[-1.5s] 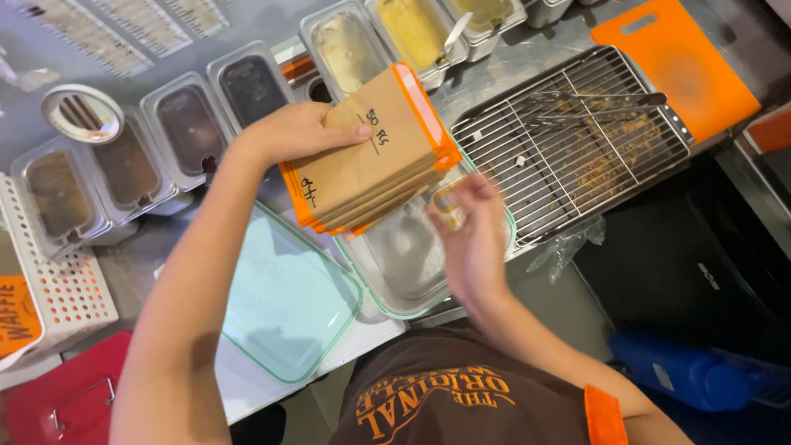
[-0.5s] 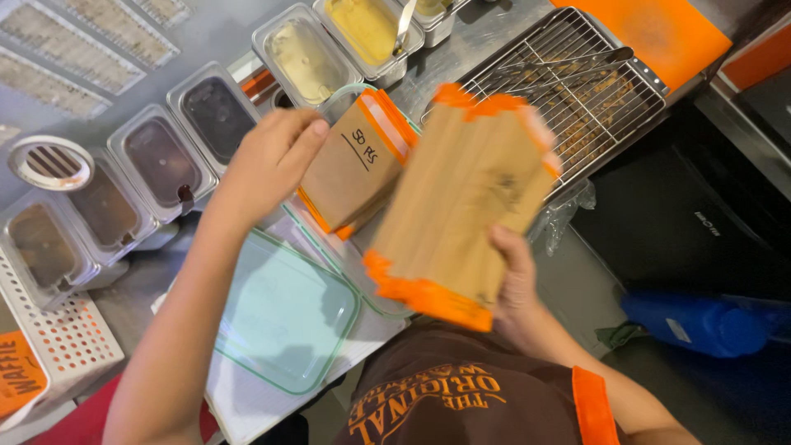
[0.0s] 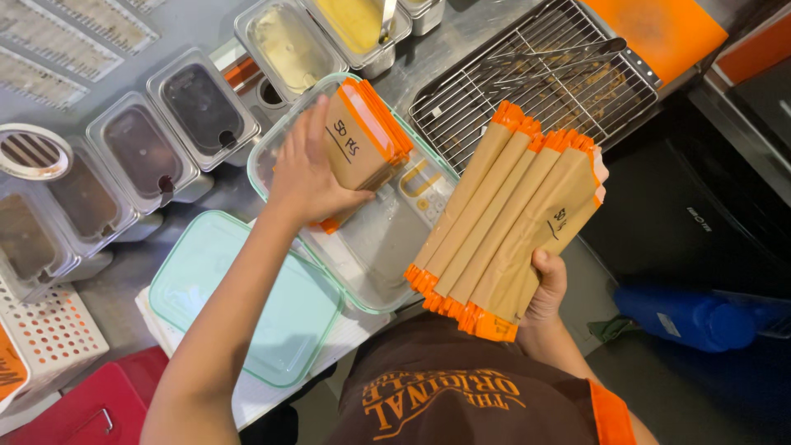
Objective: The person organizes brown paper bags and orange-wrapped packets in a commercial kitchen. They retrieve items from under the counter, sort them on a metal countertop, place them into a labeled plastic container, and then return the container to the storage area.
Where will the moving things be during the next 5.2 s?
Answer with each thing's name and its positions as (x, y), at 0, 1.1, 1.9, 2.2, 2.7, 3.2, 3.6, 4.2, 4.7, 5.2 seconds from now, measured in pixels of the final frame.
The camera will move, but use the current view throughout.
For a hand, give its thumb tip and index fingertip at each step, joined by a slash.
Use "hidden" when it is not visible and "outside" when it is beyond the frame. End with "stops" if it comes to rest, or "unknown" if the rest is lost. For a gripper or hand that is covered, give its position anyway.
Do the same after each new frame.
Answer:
clear plastic container with green rim: (358, 204) (358, 204) (358, 204) (358, 204) (358, 204) (359, 233) (358, 230) (331, 223) stops
signed stack of brown paper bags marked 50 pcs: (513, 220) (506, 222) (490, 193) (489, 197) (506, 192) (512, 186) (519, 189) (514, 185) (507, 181) (474, 177)
bundle of brown paper bags marked 50 pcs: (352, 151) (338, 161) (352, 192) (330, 168) (336, 177) (340, 196) (336, 208) (339, 211) (328, 195) (314, 177)
left hand: (370, 202)/(321, 103) (372, 170)/(370, 145) (379, 229)/(387, 184) (362, 188)/(363, 163) (396, 198)/(389, 167) (381, 187)/(364, 133) (380, 188)/(342, 150) (369, 174)/(365, 144) (370, 224)/(369, 170) (350, 212)/(353, 156)
right hand: (536, 255)/(508, 217) (533, 247)/(504, 219) (519, 217)/(489, 189) (521, 222)/(494, 194) (534, 212)/(505, 181) (535, 208)/(512, 178) (540, 212)/(524, 180) (534, 205)/(516, 175) (525, 199)/(504, 175) (489, 196)/(470, 178)

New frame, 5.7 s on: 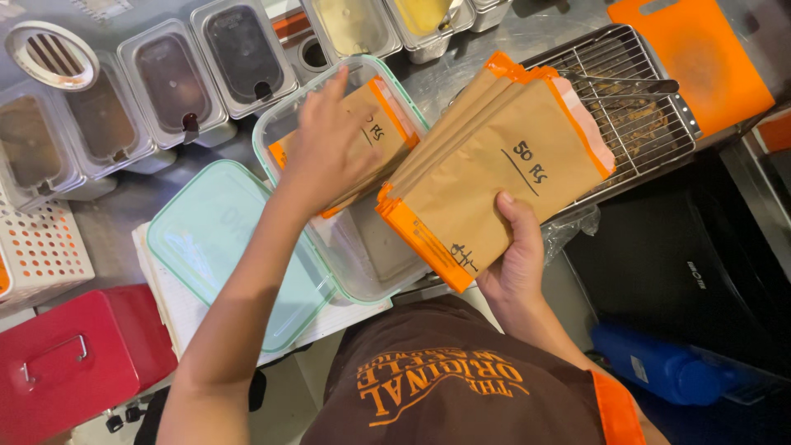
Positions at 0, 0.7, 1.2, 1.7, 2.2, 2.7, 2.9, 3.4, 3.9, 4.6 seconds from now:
signed stack of brown paper bags marked 50 pcs: (497, 173) (507, 172) (506, 178) (499, 176) (504, 173) (557, 184) (556, 195) (513, 200) (497, 200) (455, 250)
thin unmarked stack of brown paper bags: hidden hidden hidden hidden (386, 243) (145, 261) (150, 254) (208, 255) stops
left hand: (377, 162)/(372, 122) (391, 194)/(391, 186) (385, 199)/(387, 197) (401, 177)/(399, 178) (393, 194)/(387, 180) (127, 243)/(123, 212) (210, 255)/(198, 250) (384, 188)/(368, 98) (388, 170)/(367, 91) (414, 227)/(399, 200)
right hand: (510, 196)/(494, 181) (523, 194)/(504, 174) (521, 200)/(502, 179) (518, 196)/(498, 177) (531, 192)/(507, 166) (576, 219)/(553, 175) (580, 231)/(561, 186) (524, 229)/(508, 207) (499, 228)/(491, 202) (516, 248)/(465, 214)

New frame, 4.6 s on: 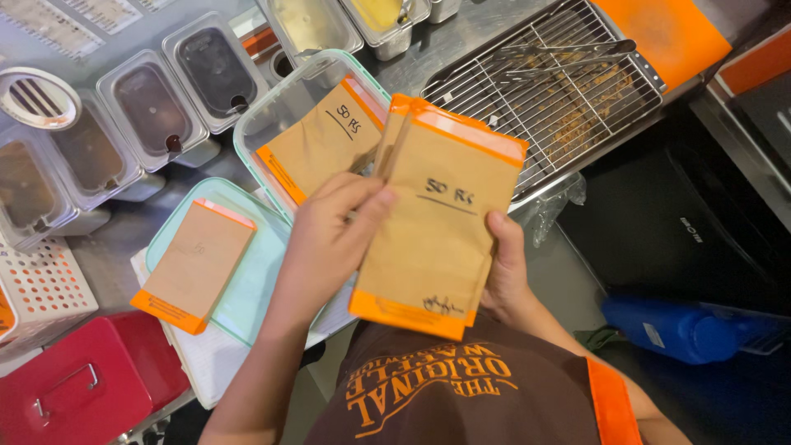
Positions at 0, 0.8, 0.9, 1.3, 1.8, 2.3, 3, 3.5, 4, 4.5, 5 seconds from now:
signed stack of brown paper bags marked 50 pcs: (439, 220) (487, 227) (478, 225) (443, 228) (456, 229) (461, 233) (488, 204) (464, 193) (472, 190) (525, 188) (545, 181)
bundle of brown paper bags marked 50 pcs: hidden (316, 133) (326, 138) (327, 129) (332, 103) stops
bundle of brown paper bags marked 50 pcs: hidden hidden hidden hidden hidden hidden (355, 179) (354, 196) (362, 203) (378, 208) (368, 209)
left hand: (393, 198)/(377, 178) (298, 127)/(302, 104) (307, 127)/(301, 100) (360, 177)/(344, 100) (414, 199)/(423, 205) (422, 226)/(401, 181) (338, 148)/(350, 129) (365, 158)/(383, 141) (376, 176)/(388, 156) (382, 213)/(375, 171) (431, 241)/(435, 189)
right hand: (498, 210)/(447, 189) (524, 236)/(489, 202) (516, 232)/(480, 205) (479, 229)/(448, 209) (498, 231)/(455, 198) (510, 220)/(477, 202) (517, 203)/(499, 183) (493, 189)/(479, 168) (504, 191)/(485, 170) (555, 192)/(535, 171) (577, 185)/(558, 162)

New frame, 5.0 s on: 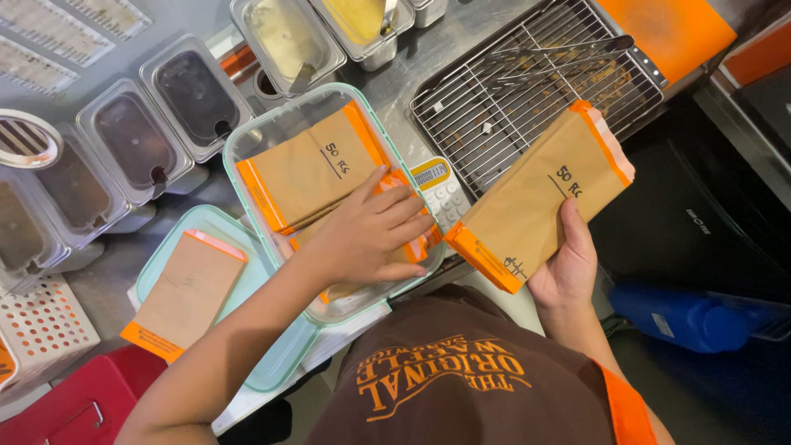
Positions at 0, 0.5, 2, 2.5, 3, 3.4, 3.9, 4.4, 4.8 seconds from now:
signed stack of brown paper bags marked 50 pcs: (540, 198) (541, 192) (521, 180) (507, 195) (510, 168) (422, 196) (349, 237) (347, 243) (347, 243)
left hand: (423, 270)/(425, 217) (415, 265)/(421, 219) (393, 261)/(413, 226) (392, 275)/(404, 219) (337, 236)/(338, 219) (330, 237)/(321, 194) (349, 285)/(314, 216) (361, 288)/(329, 195) (359, 289)/(316, 200)
right hand: (573, 202)/(553, 178) (570, 195)/(555, 171) (551, 184)/(534, 163) (549, 196)/(520, 173) (561, 182)/(523, 149) (475, 214)/(452, 182) (403, 265)/(397, 202) (384, 285)/(334, 196) (371, 284)/(329, 196)

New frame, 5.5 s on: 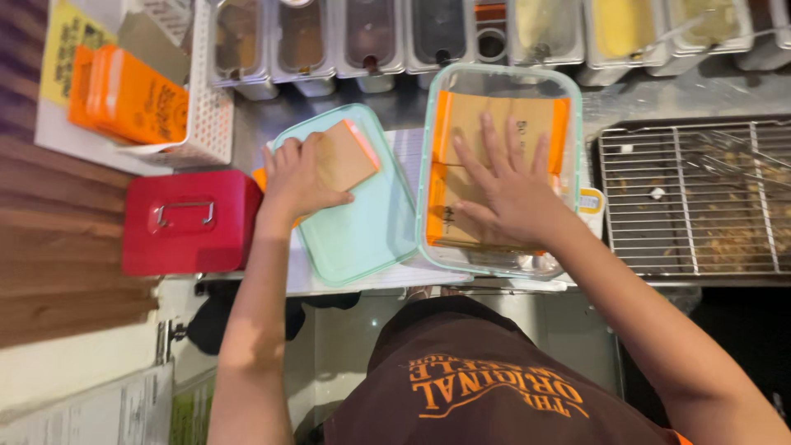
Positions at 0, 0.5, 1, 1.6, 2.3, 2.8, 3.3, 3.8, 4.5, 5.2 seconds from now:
mint green labeled lid: (342, 194) (342, 194) (342, 194) (342, 194) (344, 184) (442, 163) (523, 164) (503, 173) (493, 170) (492, 170)
thin unmarked stack of brown paper bags: (321, 167) (344, 127) (522, 136) (540, 133) (540, 133) (540, 133) (540, 133) hidden hidden hidden
left hand: (349, 205)/(318, 137) (363, 153)/(331, 84) (511, 194)/(536, 99) (450, 145)/(442, 112) (305, 216)/(296, 216) (467, 256)/(460, 219) (494, 183)/(481, 160) (452, 181)/(434, 176) (442, 174)/(433, 188) (441, 178)/(437, 191)
right hand: (458, 211)/(458, 149) (477, 213)/(484, 156) (584, 225)/(604, 184) (552, 225)/(585, 178) (559, 224)/(586, 182) (576, 219)/(589, 190) (586, 213)/(585, 189) (583, 216)/(592, 181) (566, 213)/(579, 174) (563, 233)/(575, 202)

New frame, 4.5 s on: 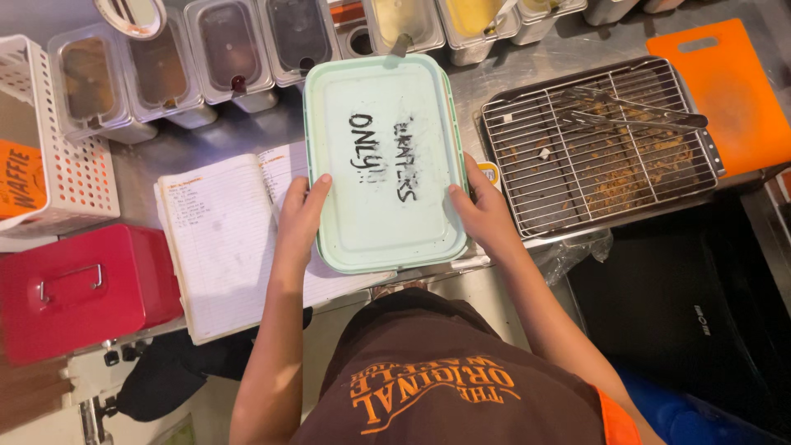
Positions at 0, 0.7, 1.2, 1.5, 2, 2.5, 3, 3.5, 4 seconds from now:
clear plastic container with green rim: (384, 169) (383, 167) (387, 170) (410, 198) (558, 348) (682, 355) (717, 376) (652, 391) (606, 364)
mint green labeled lid: (384, 163) (383, 161) (388, 165) (412, 194) (561, 346) (678, 354) (707, 371) (644, 383) (601, 360)
stainless steel cabinet door: hidden hidden hidden hidden hidden hidden (412, 303) (412, 303) (380, 313)
left hand: (327, 178)/(326, 193) (331, 182)/(335, 195) (320, 115)/(327, 113) (321, 178)/(323, 163) (435, 292)/(422, 277) (606, 286)/(579, 279) (622, 329)/(582, 324) (554, 330)/(501, 299) (524, 300)/(479, 294)
right hand: (453, 192)/(458, 151) (454, 211)/(461, 179) (456, 246)/(450, 244) (512, 277)/(518, 272) (696, 417)/(690, 420) outside outside (732, 318)/(725, 325) (686, 318)/(682, 327)

